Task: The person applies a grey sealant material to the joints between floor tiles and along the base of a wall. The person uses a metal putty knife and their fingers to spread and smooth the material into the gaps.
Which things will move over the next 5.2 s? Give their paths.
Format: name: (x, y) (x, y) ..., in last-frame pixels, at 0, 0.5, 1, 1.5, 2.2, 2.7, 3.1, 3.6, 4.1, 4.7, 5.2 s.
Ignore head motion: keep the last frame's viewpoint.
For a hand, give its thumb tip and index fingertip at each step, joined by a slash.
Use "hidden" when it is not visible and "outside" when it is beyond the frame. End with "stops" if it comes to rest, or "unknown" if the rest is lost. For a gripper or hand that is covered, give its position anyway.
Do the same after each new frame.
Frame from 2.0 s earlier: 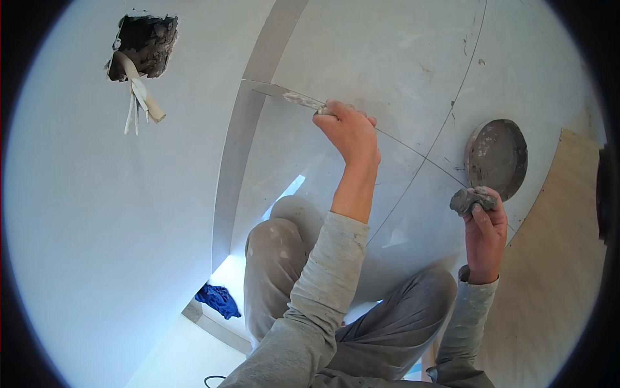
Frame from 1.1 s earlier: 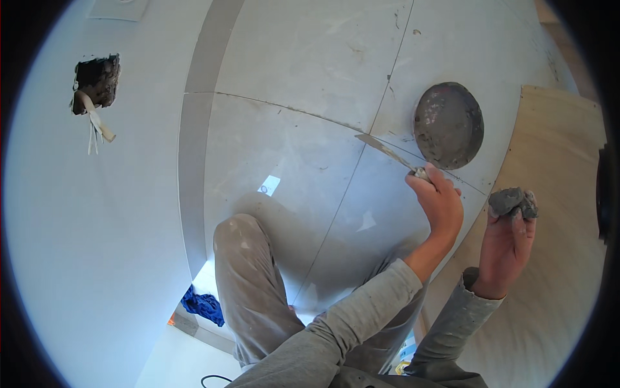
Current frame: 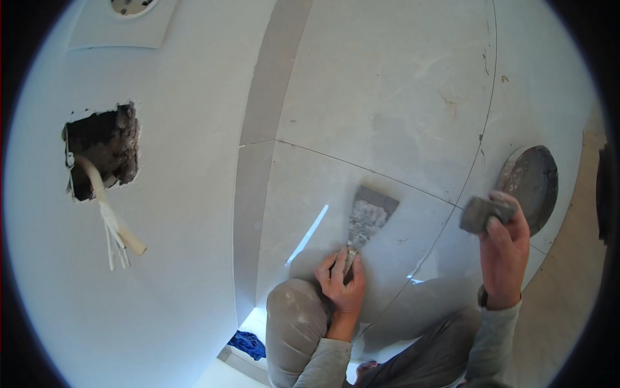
metal putty knife: (362, 230) (381, 232) (381, 229) (393, 241) stops
small grey rubber grout spreader: (484, 214) (293, 138) (317, 155) (416, 182) (315, 139) (323, 143) (309, 135) (309, 138) (352, 151) (352, 161) (322, 138)
left hand: (356, 257)/(343, 248) (366, 256)/(356, 247) (364, 256)/(353, 247) (368, 255)/(360, 251) (367, 256)/(358, 250) (368, 256)/(358, 250) (369, 255)/(360, 249) (370, 255)/(362, 249) (370, 256)/(360, 250) stops
right hand: (492, 221)/(493, 194) (307, 132)/(293, 131) (326, 148)/(324, 149) (424, 182)/(413, 181) (326, 138)/(313, 136) (334, 133)/(324, 139) (318, 140)/(314, 139) (314, 131)/(311, 133) (349, 143)/(342, 144) (363, 156)/(355, 160) (338, 134)/(320, 134)

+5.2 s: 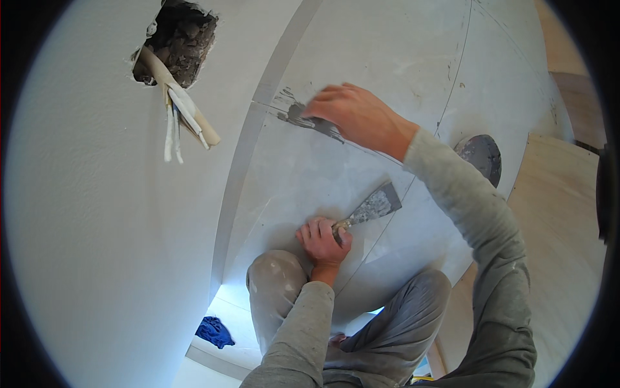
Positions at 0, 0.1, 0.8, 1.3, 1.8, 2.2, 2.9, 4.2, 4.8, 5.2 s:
metal putty knife: (364, 212) (371, 213) (366, 213) (365, 211) (363, 211) (364, 211) (362, 211) (365, 209) (355, 211) (363, 238)
small grey rubber grout spreader: (316, 118) (303, 107) (363, 141) (362, 152) (373, 150) (363, 157) (380, 151) (415, 170) (394, 161) (378, 174)
left hand: (341, 227)/(332, 222) (344, 226)/(334, 221) (344, 226)/(334, 221) (342, 225)/(332, 222) (339, 226)/(330, 222) (338, 227)/(330, 222) (336, 226)/(326, 222) (333, 225)/(325, 222) (326, 218)/(315, 219) (328, 221)/(321, 220)
right hand: (332, 117)/(314, 115) (312, 104)/(295, 102) (379, 150)/(363, 147) (375, 151)/(361, 150) (389, 164)/(372, 157) (375, 158)/(365, 156) (394, 165)/(382, 153) (419, 189)/(410, 171) (400, 175)/(394, 158) (389, 182)/(381, 165)

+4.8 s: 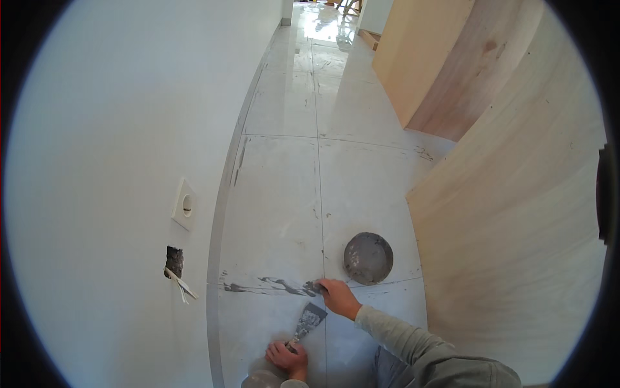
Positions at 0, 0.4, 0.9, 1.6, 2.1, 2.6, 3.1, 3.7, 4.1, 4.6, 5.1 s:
metal putty knife: (304, 328) (321, 343) (320, 350) stops
small grey rubber grout spreader: (317, 287) (311, 300) (311, 300) (292, 296) (292, 287) (242, 280) (231, 305) (239, 174) (251, 181) (234, 215) (243, 158)
left hand: (293, 343)/(285, 347) (296, 345)/(290, 346) (294, 325)/(253, 323) (313, 334)/(255, 326) unknown
right hand: (326, 293)/(316, 285) (321, 301)/(310, 294) (319, 300)/(310, 294) (299, 296)/(289, 291) (300, 287)/(289, 285) (251, 286)/(242, 282) (239, 301)/(234, 296) (242, 180)/(240, 176) (249, 185)/(251, 176) (236, 222)/(238, 209) (245, 168)/(249, 158)

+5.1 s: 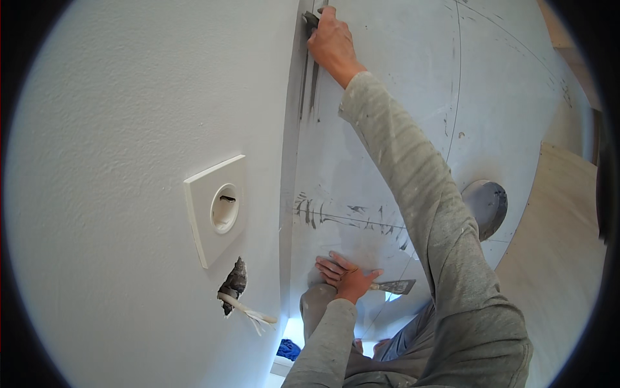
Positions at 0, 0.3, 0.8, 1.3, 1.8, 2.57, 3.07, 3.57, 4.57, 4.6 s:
small grey rubber grout spreader: (312, 20) (298, 128) (294, 161) (307, 73) (300, 220) (317, 5) (295, 163) (303, 159) (295, 218) (307, 195)
left hand: (379, 271)/(326, 254) (377, 271)/(326, 256) (362, 271)/(326, 258) (379, 272)/(326, 255) (368, 270)/(329, 256) (379, 270)/(327, 253) (373, 271)/(326, 255) (366, 269)/(327, 253) (370, 262)/(323, 251) (374, 263)/(325, 248)
right hand: (317, 35)/(322, 20) (310, 139)/(308, 116) (298, 173)/(297, 158) (315, 90)/(312, 80) (307, 225)/(301, 212) (321, 12)/(321, 5) (307, 173)/(298, 160) (309, 172)/(302, 160) (303, 205)/(298, 198) (309, 189)/(305, 182)

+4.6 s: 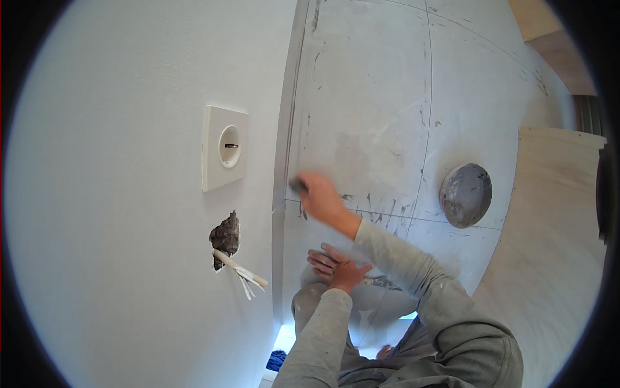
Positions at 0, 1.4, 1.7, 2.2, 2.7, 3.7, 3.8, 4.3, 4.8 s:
small grey rubber grout spreader: (298, 185) (295, 139) (292, 209) (287, 194) (286, 218) (295, 215) (295, 188) (289, 199) (283, 227)
left hand: (367, 263)/(317, 248) (374, 268)/(320, 253) (365, 263)/(324, 245) (338, 252)/(314, 241) (322, 257)/(312, 248) (315, 247)/(306, 243) (319, 246)/(308, 242) (319, 244)/(307, 238) (319, 244)/(303, 234)
right hand: (301, 181)/(297, 173) (311, 149)/(297, 138) (300, 222)/(290, 212) (288, 202)/(288, 192) (288, 220)/(284, 209) (298, 219)/(292, 206) (297, 199)/(292, 186) (291, 204)/(283, 195) (292, 226)/(279, 219)

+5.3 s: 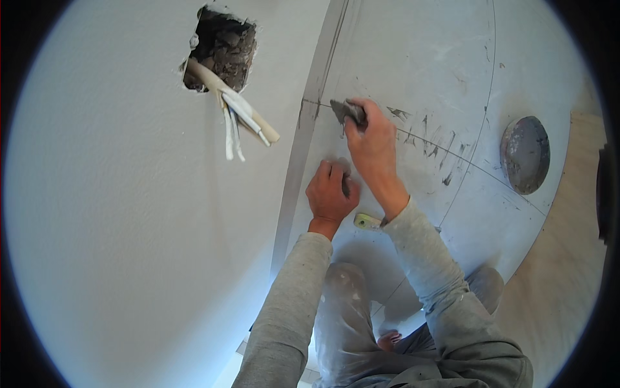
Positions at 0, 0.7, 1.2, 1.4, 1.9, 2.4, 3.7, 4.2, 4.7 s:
small grey rubber grout spreader: (349, 113) (315, 142) (333, 87) (317, 124) (336, 86) (323, 144) (304, 183) (335, 101) (286, 218)
left hand: (347, 178)/(342, 172) (324, 237)/(321, 234) (325, 237)/(321, 234) (325, 237)/(321, 234) (327, 237)/(322, 234) (323, 237)/(318, 235) (317, 294)/(297, 283) (318, 287)/(300, 275) (329, 302)/(295, 280)
right hand: (349, 124)/(346, 108) (312, 150)/(319, 139) (334, 99)/(338, 92) (320, 132)/(324, 125) (331, 97)/(338, 94) (322, 145)/(327, 138) (307, 194)/(312, 182) (335, 120)/(347, 103) (298, 227)/(297, 216)

